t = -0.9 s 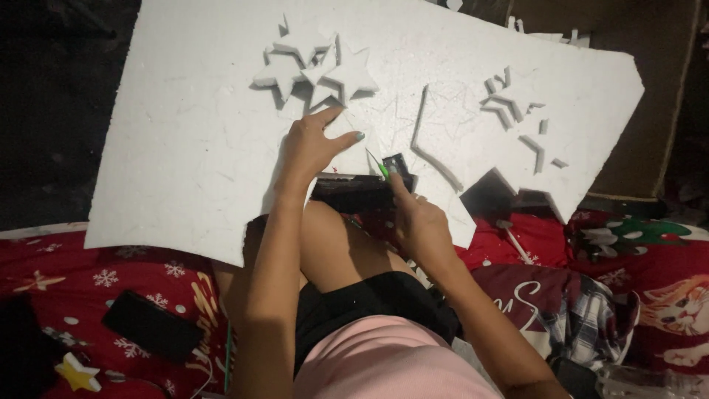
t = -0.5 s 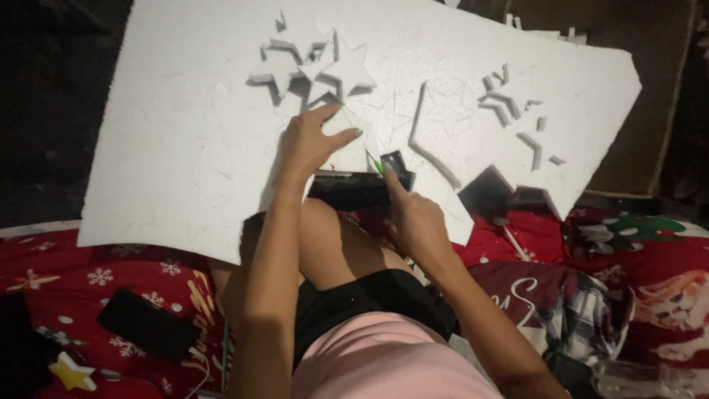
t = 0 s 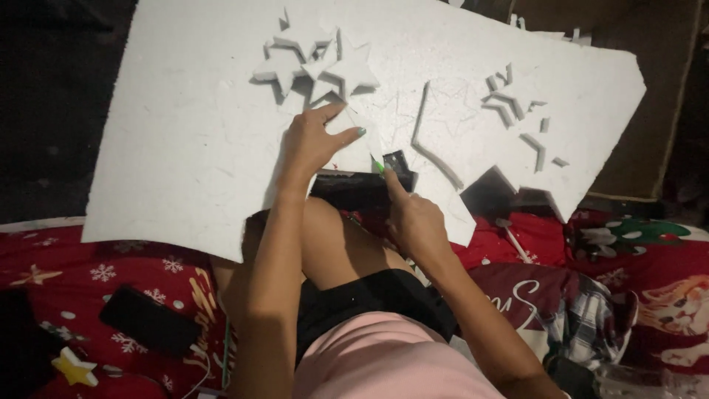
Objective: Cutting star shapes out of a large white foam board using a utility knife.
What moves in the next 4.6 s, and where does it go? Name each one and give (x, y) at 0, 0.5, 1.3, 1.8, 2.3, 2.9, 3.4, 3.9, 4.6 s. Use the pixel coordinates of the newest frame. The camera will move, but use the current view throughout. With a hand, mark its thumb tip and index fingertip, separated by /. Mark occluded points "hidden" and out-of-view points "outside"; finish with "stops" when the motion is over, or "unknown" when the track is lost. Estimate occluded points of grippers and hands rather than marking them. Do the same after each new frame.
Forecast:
green utility knife: (380, 167) (387, 179) (383, 181) (374, 173) (381, 174) (388, 177) (384, 172) (420, 165) (383, 158)
small white foam piece with traced star: (349, 146) (349, 146) (350, 149) (351, 150) (350, 150) (352, 151) (353, 150) (360, 137) (355, 128)
left hand: (360, 132)/(342, 111) (358, 131)/(339, 109) (361, 135)/(341, 112) (360, 135)/(341, 112) (360, 135)/(340, 113) (361, 136)/(341, 114) (363, 134)/(342, 113) (357, 121)/(330, 109) (352, 115)/(335, 107)
right hand: (394, 216)/(390, 169) (406, 215)/(396, 180) (402, 215)/(394, 181) (404, 207)/(383, 175) (417, 203)/(393, 176) (429, 205)/(401, 175) (420, 196)/(391, 167) (429, 203)/(425, 168) (392, 191)/(388, 159)

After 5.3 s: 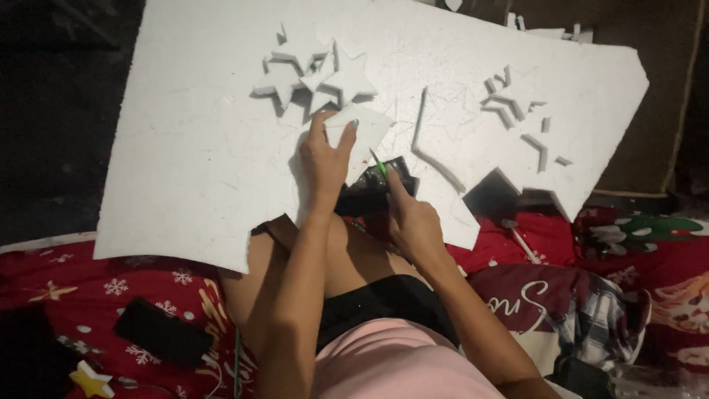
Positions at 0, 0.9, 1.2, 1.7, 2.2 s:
green utility knife: (381, 167) (377, 174) (382, 184) (401, 201) (384, 187)
small white foam piece with traced star: (356, 137) (358, 144) (361, 149) stops
left hand: (354, 126)/(336, 120) (357, 128)/(341, 125) (356, 129)/(341, 127) (358, 131)/(342, 128) (362, 138)/(349, 133)
right hand: (393, 203)/(389, 168) (387, 207)/(381, 176) (392, 220)/(385, 188) (407, 227)/(406, 195) (403, 219)/(391, 185)

